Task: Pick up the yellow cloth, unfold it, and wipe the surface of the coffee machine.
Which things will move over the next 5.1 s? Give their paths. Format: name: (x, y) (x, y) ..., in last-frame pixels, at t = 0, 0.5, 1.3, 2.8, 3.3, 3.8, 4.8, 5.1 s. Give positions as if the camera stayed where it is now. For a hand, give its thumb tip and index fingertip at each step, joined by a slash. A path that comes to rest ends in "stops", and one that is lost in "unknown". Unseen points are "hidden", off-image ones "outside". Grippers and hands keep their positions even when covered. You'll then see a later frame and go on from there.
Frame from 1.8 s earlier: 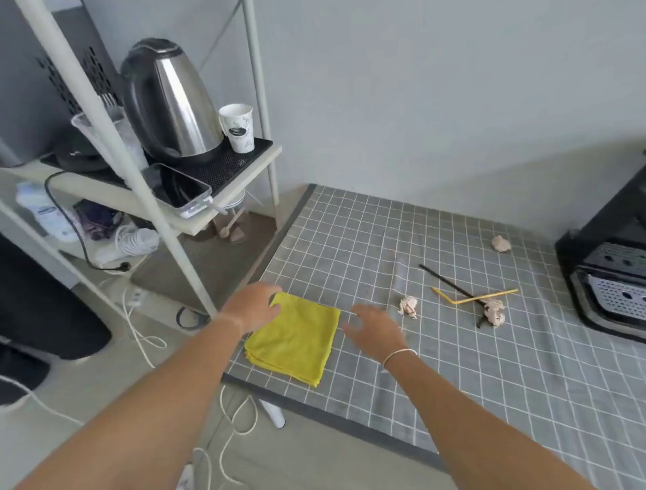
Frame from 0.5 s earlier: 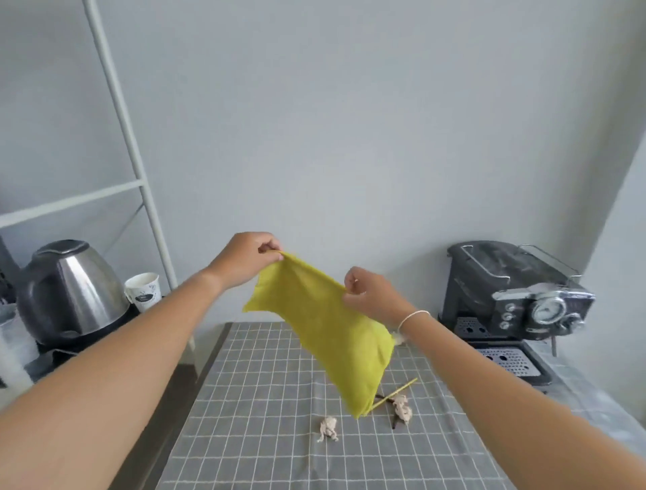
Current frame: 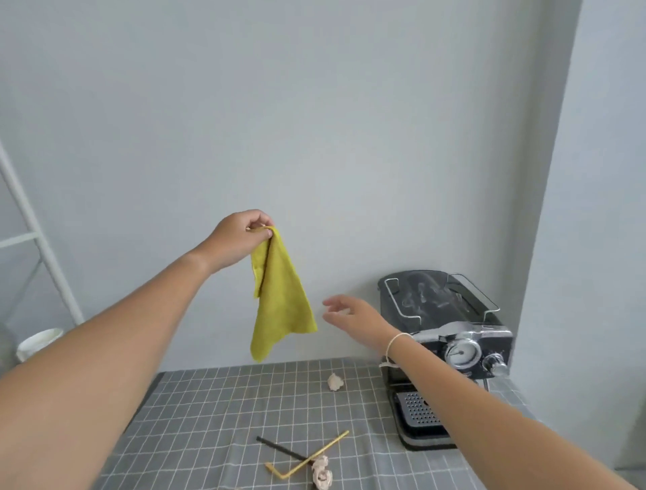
yellow cloth: (280, 298) (334, 275) (414, 285) (412, 300) (404, 285) (411, 290) (409, 285) (408, 297)
left hand: (267, 230)/(274, 230) (290, 208)/(297, 207) (345, 274)/(350, 269) (392, 300)/(389, 292) (387, 286)/(390, 280) (392, 286)/(398, 290) (390, 283)/(397, 280) (386, 293)/(383, 287)
right hand: (324, 313)/(321, 304) (366, 290)/(383, 287) (458, 238)/(458, 234) (416, 304)/(418, 317) (400, 285)/(399, 274) (408, 298)/(404, 284) (399, 288)/(404, 271) (414, 306)/(411, 289)

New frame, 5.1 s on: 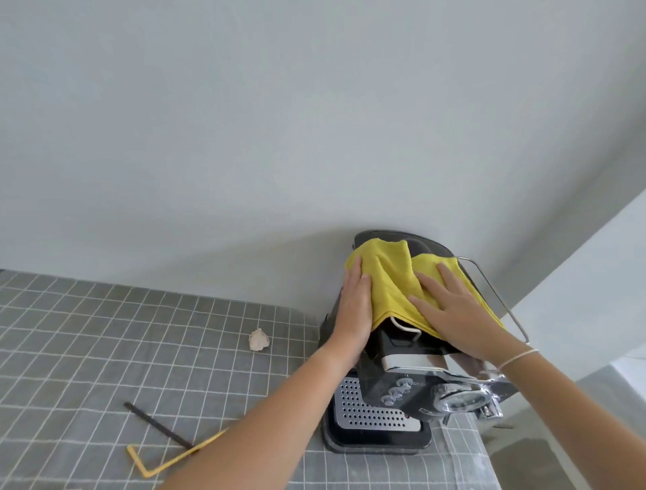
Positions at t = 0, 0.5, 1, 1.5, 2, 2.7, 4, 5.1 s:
yellow cloth: (404, 285) (397, 274) (398, 294) (415, 319) (406, 303) (393, 278) (413, 291) (407, 296)
left hand: (371, 266)/(365, 250) (366, 254)/(360, 244) (370, 271)/(357, 258) (373, 292)/(356, 275) (378, 273)/(363, 268) (372, 269)/(370, 264) (385, 252)/(374, 246) (383, 262)/(376, 251)
right hand: (406, 298)/(405, 268) (383, 251)/(404, 229) (393, 285)/(405, 249) (406, 308)/(443, 263) (396, 291)/(435, 247) (386, 289)/(420, 248) (403, 311)/(434, 263) (427, 309)/(413, 288)

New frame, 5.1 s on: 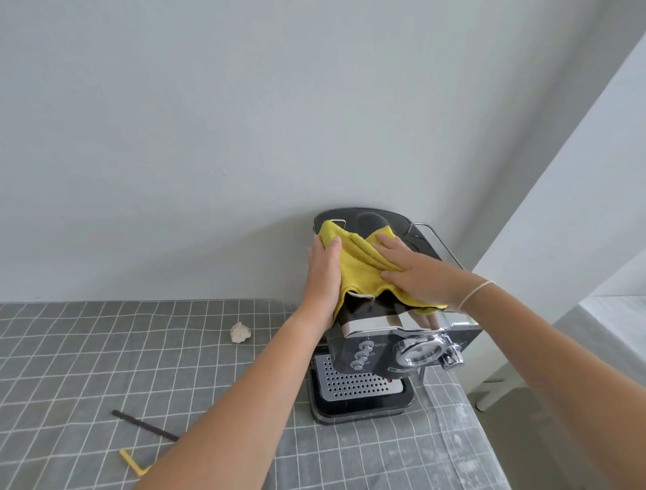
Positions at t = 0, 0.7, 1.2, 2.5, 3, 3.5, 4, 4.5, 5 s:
yellow cloth: (365, 266) (359, 265) (354, 266) (341, 233) (344, 253) (342, 257) (338, 242) (337, 244) (340, 264)
left hand: (338, 236)/(335, 229) (337, 239)/(341, 236) (331, 254)/(328, 239) (314, 225)/(323, 213) (332, 261)/(314, 254) (332, 260)/(329, 265) (325, 233)/(330, 228) (315, 254)/(310, 245) (321, 285)/(308, 267)
right hand: (382, 274)/(369, 257) (354, 282)/(358, 237) (350, 285)/(357, 235) (351, 216)/(332, 203) (349, 221)/(335, 205) (346, 232)/(342, 220) (348, 236)/(348, 237) (353, 234)/(345, 227) (350, 236)/(344, 222)

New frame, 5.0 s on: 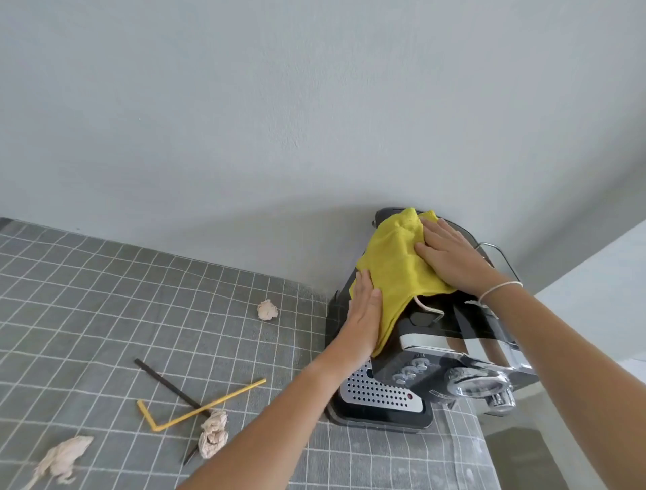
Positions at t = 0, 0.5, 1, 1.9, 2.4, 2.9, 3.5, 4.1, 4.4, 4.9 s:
yellow cloth: (398, 268) (402, 275) (401, 261) (437, 256) (447, 252) (440, 255) (424, 246) (419, 255) (404, 227) (412, 213)
left hand: (379, 286)/(363, 263) (390, 300)/(367, 274) (375, 301)/(369, 273) (422, 257)/(412, 238) (446, 259)/(428, 235) (419, 256)/(411, 216) (395, 251)/(389, 232) (411, 240)/(393, 236) (392, 226)/(399, 233) (393, 207)/(399, 215)
right hand: (414, 241)/(407, 224) (411, 242)/(409, 220) (408, 255)/(409, 230) (447, 266)/(456, 247) (453, 265)/(453, 262) (445, 262)/(460, 247) (427, 252)/(449, 227) (425, 261)/(446, 233) (418, 227)/(418, 215) (437, 214)/(426, 222)

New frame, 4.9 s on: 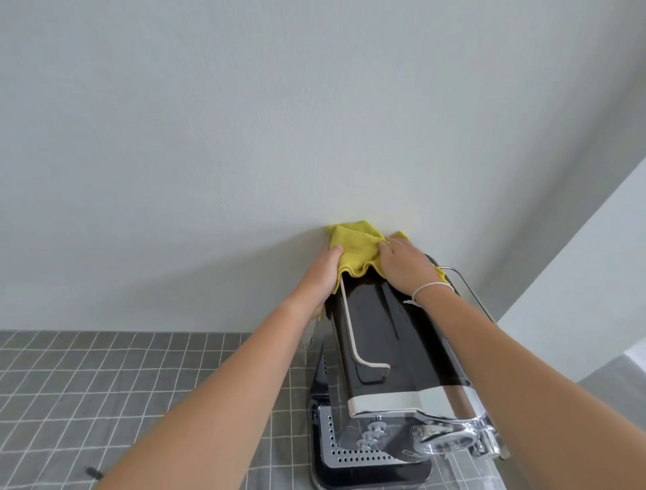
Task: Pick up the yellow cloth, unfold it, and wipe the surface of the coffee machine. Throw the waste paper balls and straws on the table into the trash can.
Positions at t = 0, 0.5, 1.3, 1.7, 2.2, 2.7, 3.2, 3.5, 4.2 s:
yellow cloth: (361, 249) (375, 280) (398, 394) outside outside outside outside stops
black bent straw: (95, 473) (95, 473) (95, 473) (95, 473) (95, 473) (95, 473) (95, 473) (95, 473) outside
left hand: (339, 247)/(350, 252) (353, 264)/(362, 265) (366, 381)/(368, 440) (314, 467)/outside outside outside outside outside outside
right hand: (386, 246)/(380, 254) (390, 284)/(402, 265) (439, 379)/(432, 347) outside outside outside outside outside (209, 488)/(199, 471)

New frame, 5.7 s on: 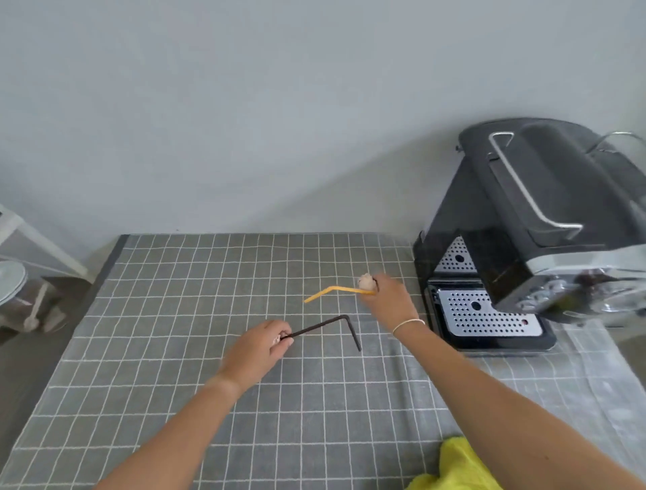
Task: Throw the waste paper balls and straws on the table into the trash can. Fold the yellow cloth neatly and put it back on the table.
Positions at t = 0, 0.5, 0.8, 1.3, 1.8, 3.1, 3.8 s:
yellow cloth: (456, 470) (456, 470) (456, 470) (456, 470) (456, 470) outside (391, 462)
crumpled paper ball with a tail: (276, 340) (410, 370) (603, 434) outside hidden hidden hidden
small crumpled paper ball: (366, 282) (541, 404) outside outside hidden hidden hidden
yellow bent straw: (341, 289) (514, 401) outside outside outside hidden hidden
black bent straw: (325, 323) (474, 346) outside outside outside hidden hidden
left hand: (290, 337)/(290, 334) (429, 376)/(429, 379) (631, 446)/(629, 450) outside outside outside (371, 478)/(365, 475)
right hand: (363, 284)/(364, 292) (529, 407)/(542, 399) outside outside outside outside (470, 422)/(472, 427)

